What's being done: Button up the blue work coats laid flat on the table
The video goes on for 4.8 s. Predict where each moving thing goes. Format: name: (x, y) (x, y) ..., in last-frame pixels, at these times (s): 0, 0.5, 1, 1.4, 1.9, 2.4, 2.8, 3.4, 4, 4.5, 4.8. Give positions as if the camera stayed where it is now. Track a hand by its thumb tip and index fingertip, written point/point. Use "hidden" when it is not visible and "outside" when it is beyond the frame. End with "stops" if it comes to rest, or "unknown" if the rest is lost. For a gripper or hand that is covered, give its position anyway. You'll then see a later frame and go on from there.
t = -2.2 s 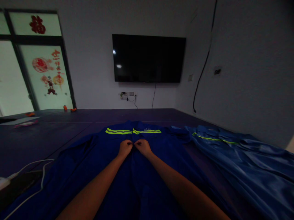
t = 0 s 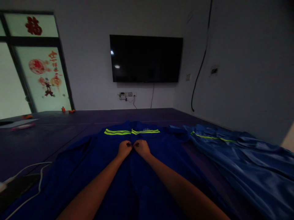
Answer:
left hand: (131, 147)/(132, 147) (130, 147)/(132, 140) stops

